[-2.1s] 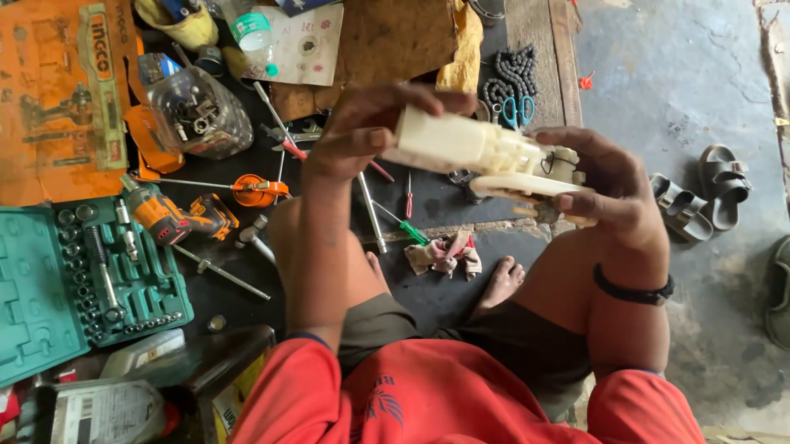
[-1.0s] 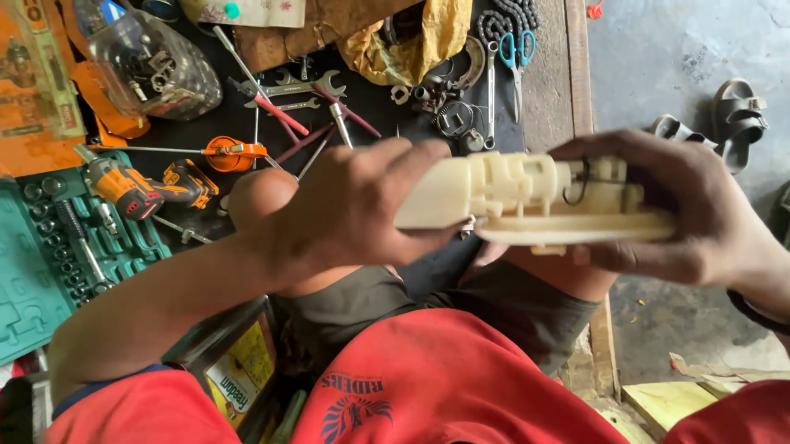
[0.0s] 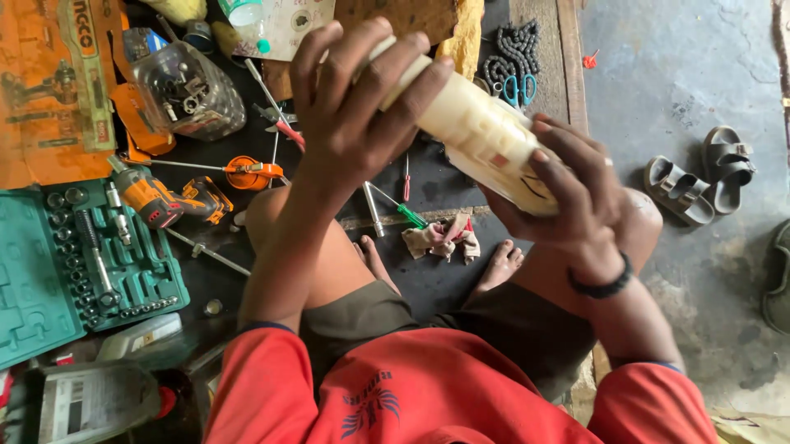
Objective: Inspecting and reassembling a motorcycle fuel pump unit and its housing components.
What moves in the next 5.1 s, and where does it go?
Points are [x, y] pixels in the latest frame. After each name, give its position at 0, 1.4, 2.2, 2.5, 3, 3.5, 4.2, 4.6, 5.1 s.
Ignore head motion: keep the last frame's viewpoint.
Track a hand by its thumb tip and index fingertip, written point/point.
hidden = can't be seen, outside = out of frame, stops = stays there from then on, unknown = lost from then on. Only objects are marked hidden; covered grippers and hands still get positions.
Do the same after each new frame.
cream plastic fuel pump unit: [463, 121] [501, 90] [456, 120] [465, 112] [475, 84] [488, 91] [471, 85] [466, 100] [420, 102]
left hand: [429, 81]/[447, 62] [411, 52]/[410, 49] [421, 64]/[428, 57] [405, 61]/[419, 53] [451, 88]/[461, 74] [461, 99]/[455, 81] [443, 88]/[455, 77] [430, 73]/[451, 69] [357, 52]/[406, 45]
right hand: [480, 169]/[534, 148] [513, 165]/[481, 126] [471, 169]/[523, 136] [473, 162]/[529, 132] [489, 137]/[526, 100] [484, 144]/[533, 101] [489, 144]/[523, 109] [468, 164]/[504, 130] [457, 197]/[526, 116]

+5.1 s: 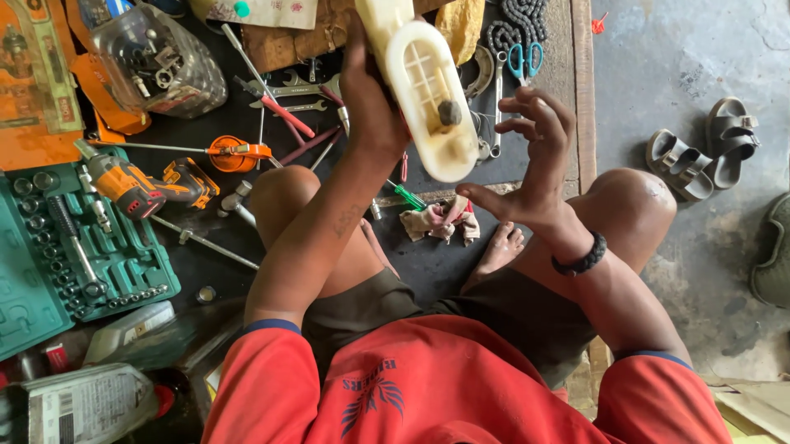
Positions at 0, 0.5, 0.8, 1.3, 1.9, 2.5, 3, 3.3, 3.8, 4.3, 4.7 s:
cream plastic fuel pump unit: [420, 80] [398, 70] [386, 61] [417, 54] [536, 74] [571, 72] [615, 66] [608, 58] [596, 55] [581, 56] [576, 56]
left hand: [349, 22]/[404, 15] [309, 6]/[368, 3] [319, 22]/[354, 17] [338, 20]/[375, 4] [455, 43]/[492, 15] [457, 41]/[472, 59] [444, 31]/[464, 53] [440, 31]/[460, 59] [445, 32]/[462, 57] [454, 38]/[468, 61] [455, 39]/[468, 62]
right hand: [459, 186]/[539, 100] [476, 164]/[554, 87] [473, 161]/[542, 89] [494, 155]/[543, 80] [565, 127]/[511, 111] [602, 128]/[532, 93] [642, 132]/[559, 114] [581, 146]/[569, 81] [540, 133]/[617, 79] [522, 139]/[603, 86] [518, 142]/[601, 83]

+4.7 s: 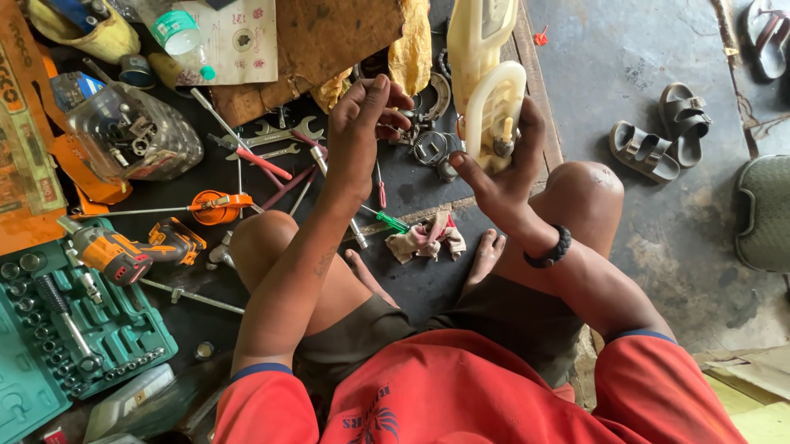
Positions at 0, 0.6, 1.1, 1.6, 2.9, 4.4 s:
cream plastic fuel pump unit: [486, 76] [483, 72] [446, 87] [441, 88] [377, 100] [425, 95]
left hand: [379, 80]/[397, 97] [387, 84]/[403, 99] [436, 118]/[441, 94] [434, 114]/[437, 109] [346, 74]/[379, 73] [438, 117]/[407, 86]
right hand: [455, 158]/[515, 95] [459, 158]/[511, 98] [514, 134]/[462, 135] [523, 140]/[460, 126] [490, 95]/[458, 110] [418, 163]/[437, 110]

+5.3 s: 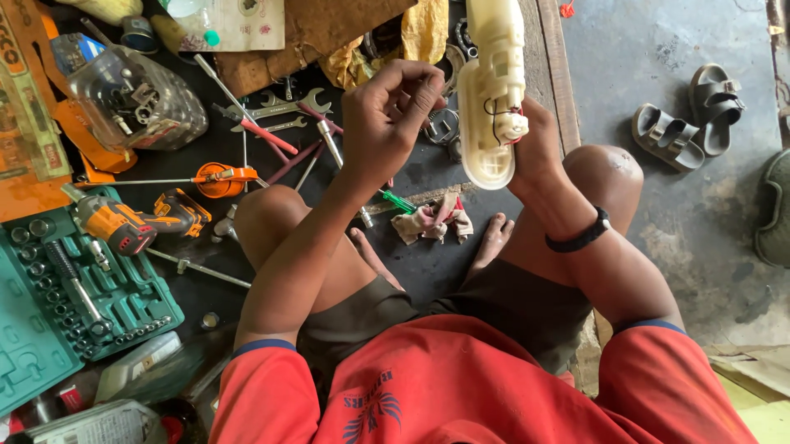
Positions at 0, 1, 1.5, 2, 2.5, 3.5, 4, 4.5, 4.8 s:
cream plastic fuel pump unit: [494, 86] [474, 88] [467, 97] [475, 77] [502, 49] [520, 139] stops
red and white rag: [432, 221] [432, 221] [432, 221] [432, 221] [432, 221] [434, 188] [356, 75] [433, 88] [457, 183]
left hand: [438, 82]/[440, 76] [449, 101]/[452, 85] [491, 167]/[478, 93] [411, 105]/[441, 41] [391, 148]/[375, 84] [240, 40]/outside [332, 33]/[338, 25] [423, 98]/[446, 71] [419, 145]/[400, 91]
right hand: [508, 92]/[479, 89] [497, 96]/[471, 92] [487, 101]/[463, 99] [497, 81]/[476, 75] [525, 7]/[512, 17] [446, 180]/[453, 181] [395, 89]/[356, 51] [455, 37]/[453, 35] [441, 167]/[447, 162]

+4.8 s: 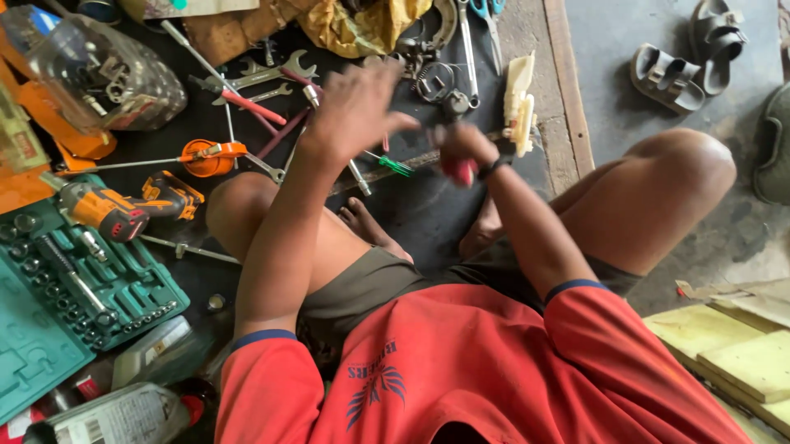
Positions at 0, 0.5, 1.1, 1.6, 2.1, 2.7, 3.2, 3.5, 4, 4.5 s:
red and white rag: [456, 158] [463, 202] [463, 202] [463, 202] [463, 202] [463, 202] [456, 216] [447, 77] [460, 156] [472, 229]
thin black ring with wire: [433, 81] [443, 86] [448, 42] [489, 113] [536, 131] [603, 99] [609, 53] [626, 72] [617, 71] [590, 103]
left hand: [414, 124]/[391, 65] [387, 100]/[352, 42] [391, 51]/[363, 12] [461, 55]/[477, 62] [456, 79]/[462, 88] [429, 124]/[414, 117] [451, 186]/[444, 183] [401, 65]/[428, 66] [468, 123]/[464, 106] [494, 67]/[478, 41]
right hand: [439, 141]/[445, 135] [428, 91]/[439, 89] outside/[465, 21] [494, 34]/[497, 56] [480, 78]/[480, 63] [563, 17]/[552, 24] outside [525, 35]/[532, 33] outside/[555, 7] [563, 15]/[556, 30]

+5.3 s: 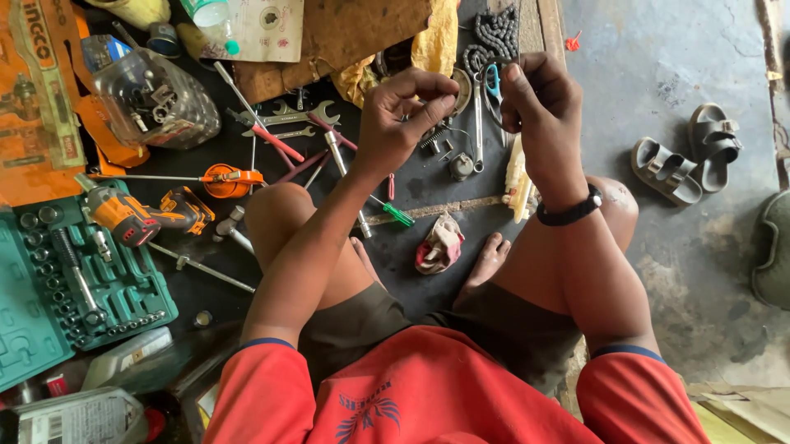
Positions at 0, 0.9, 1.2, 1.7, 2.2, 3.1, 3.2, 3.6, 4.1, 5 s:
thin black ring with wire: [496, 94] [473, 102] [483, 92] [480, 99] [490, 88] [478, 112] [479, 111] [469, 95] [460, 106] [507, 97]
left hand: [447, 101]/[453, 90] [447, 96]/[449, 81] [440, 89]/[446, 81] [434, 85]/[441, 78] [442, 91]/[446, 80] [449, 95]/[451, 89] [453, 99]/[454, 90] [449, 96]/[449, 89] [447, 113]/[446, 102] [439, 157]/[436, 158]
right hand: [513, 70]/[510, 78] [502, 64]/[497, 75] [500, 69]/[495, 76] [509, 63]/[503, 76] [506, 66]/[503, 71] [499, 72]/[496, 83] [499, 74]/[494, 82] [483, 82]/[485, 81] [461, 101]/[477, 100] [495, 94]/[493, 97]

